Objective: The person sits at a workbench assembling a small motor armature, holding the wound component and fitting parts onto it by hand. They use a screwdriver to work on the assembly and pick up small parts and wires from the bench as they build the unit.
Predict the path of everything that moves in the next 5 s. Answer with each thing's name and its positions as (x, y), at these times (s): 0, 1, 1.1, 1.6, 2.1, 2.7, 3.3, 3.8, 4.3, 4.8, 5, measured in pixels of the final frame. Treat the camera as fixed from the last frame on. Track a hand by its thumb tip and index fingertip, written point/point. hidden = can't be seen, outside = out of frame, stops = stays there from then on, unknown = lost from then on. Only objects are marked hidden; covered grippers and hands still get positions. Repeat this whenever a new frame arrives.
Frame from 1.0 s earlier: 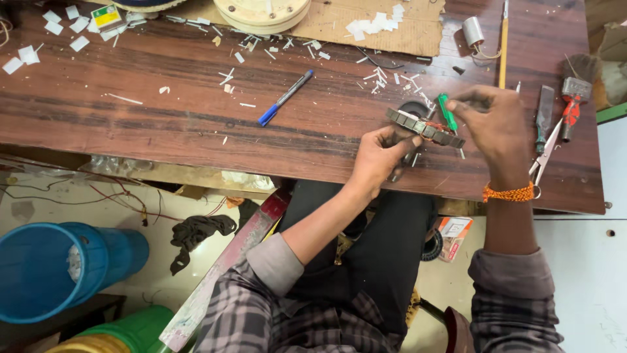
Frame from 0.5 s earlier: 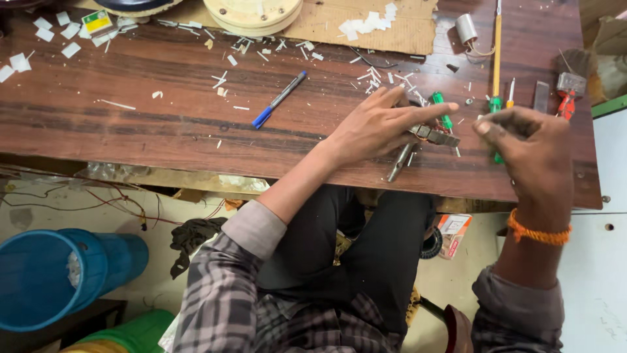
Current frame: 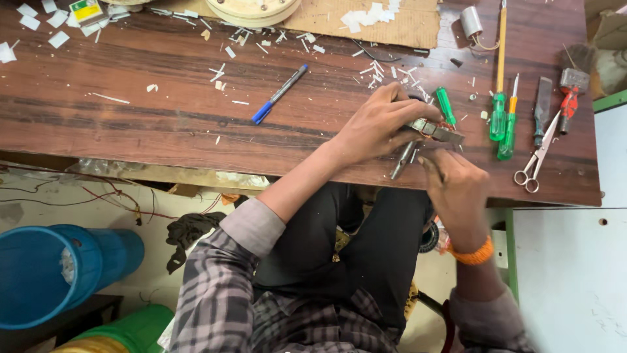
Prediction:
motor armature with copper windings and steel shaft: (426, 127) (414, 120) (415, 119) (424, 123) (427, 129) (421, 130) (420, 126) (413, 121) (422, 123) (422, 129) (420, 128)
small dark wire-guide tube: (435, 167) (457, 126) (457, 110) (498, 109) (480, 154) (411, 175) (427, 210) (444, 131) (479, 96) (505, 127) (473, 151)
left hand: (420, 140)/(439, 114) (408, 147)/(404, 145) (408, 141)/(403, 141) (418, 146)/(425, 130) (423, 138)/(453, 90) (401, 131)/(448, 124) (390, 158)/(411, 153) (404, 156)/(397, 149) (417, 137)/(403, 136) (416, 137)/(449, 94) (417, 140)/(443, 107)
right hand: (424, 160)/(429, 159) (435, 121)/(439, 112) (435, 108)/(439, 100) (474, 108)/(476, 104) (456, 152)/(457, 146) (407, 165)/(405, 161) (409, 200)/(414, 190) (429, 129)/(433, 122) (454, 95)/(462, 87) (472, 125)/(477, 119) (448, 146)/(452, 138)

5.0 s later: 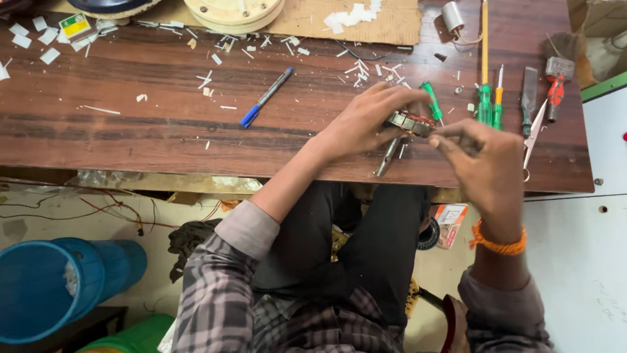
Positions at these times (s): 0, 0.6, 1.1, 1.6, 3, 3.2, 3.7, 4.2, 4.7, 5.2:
small dark wire-guide tube: (460, 143) (416, 164) (427, 194) (435, 118) (426, 158) (424, 161) (408, 179) (460, 174) (467, 85) (511, 115)
left hand: (406, 136)/(428, 102) (406, 139)/(423, 114) (384, 160)/(398, 154) (394, 143)/(394, 141) (410, 140)/(427, 116) (410, 138)/(422, 109) (384, 147)/(410, 142) (396, 154)/(397, 143) (404, 127)/(400, 126) (412, 132)/(450, 84)
right hand: (436, 140)/(439, 132) (409, 158)/(409, 156) (407, 181)/(413, 178) (414, 116)/(420, 108) (414, 151)/(420, 148) (413, 152)/(419, 154) (395, 170)/(398, 166) (435, 164)/(442, 157) (441, 86)/(450, 80) (479, 116)/(479, 111)

